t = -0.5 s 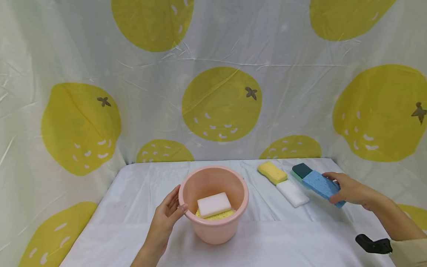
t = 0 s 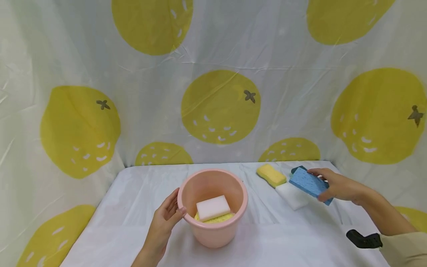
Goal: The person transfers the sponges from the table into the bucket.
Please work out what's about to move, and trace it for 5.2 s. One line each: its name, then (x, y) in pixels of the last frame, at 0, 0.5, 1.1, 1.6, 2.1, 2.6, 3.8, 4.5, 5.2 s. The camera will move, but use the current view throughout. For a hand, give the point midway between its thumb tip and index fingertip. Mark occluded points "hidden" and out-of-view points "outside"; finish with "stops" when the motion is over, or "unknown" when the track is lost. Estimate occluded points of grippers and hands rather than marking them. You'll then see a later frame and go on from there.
blue sponge: (311, 185) (294, 178) (268, 171) (243, 169) (222, 175) (215, 183) (212, 188) (214, 207) (214, 207)
right hand: (318, 185) (298, 178) (272, 171) (247, 170) (227, 176) (219, 186) (215, 191) (217, 189) (238, 179)

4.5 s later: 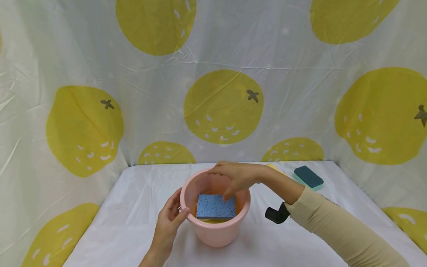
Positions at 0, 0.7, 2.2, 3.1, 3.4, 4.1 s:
right hand: (219, 188) (240, 178) (276, 175) (295, 181) (299, 185) (300, 198)

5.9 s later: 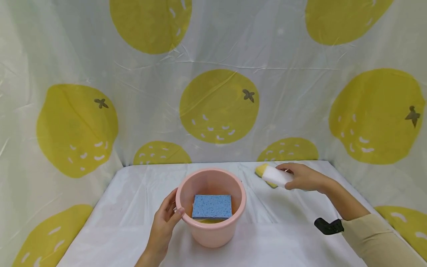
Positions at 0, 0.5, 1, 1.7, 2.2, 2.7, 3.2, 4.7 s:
white sponge: (278, 177) (272, 171) (262, 169) (240, 173) (226, 178) (215, 189) (211, 203) (208, 211)
right hand: (286, 178) (278, 173) (267, 170) (247, 172) (232, 177) (220, 189) (217, 205) (225, 198)

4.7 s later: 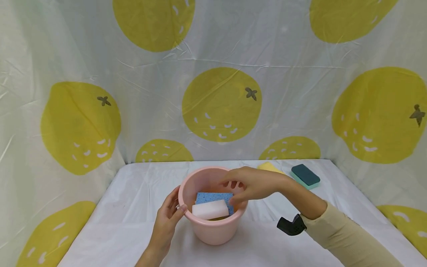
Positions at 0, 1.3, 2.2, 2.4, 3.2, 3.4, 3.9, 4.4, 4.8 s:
right hand: (227, 196) (258, 180) (284, 170) (288, 168) (302, 164) (308, 168) (314, 176) stops

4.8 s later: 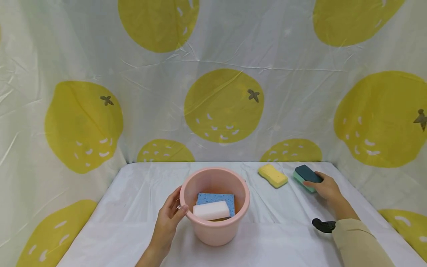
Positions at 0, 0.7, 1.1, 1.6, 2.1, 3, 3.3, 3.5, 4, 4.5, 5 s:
green sponge with dark scouring pad: (308, 178) (301, 169) (289, 163) (273, 158) (256, 159) (222, 172) (218, 177) (216, 181) (217, 194) stops
right hand: (317, 176) (307, 169) (296, 163) (279, 160) (262, 160) (227, 173) (223, 177) (221, 181) (226, 175) (235, 173) (250, 167)

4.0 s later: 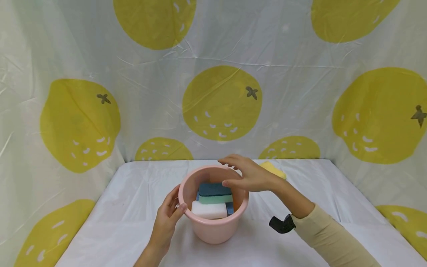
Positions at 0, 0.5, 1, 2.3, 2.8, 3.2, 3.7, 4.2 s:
right hand: (224, 173) (234, 170) (249, 165) (276, 166) (279, 173) (278, 174) (279, 172) (277, 169)

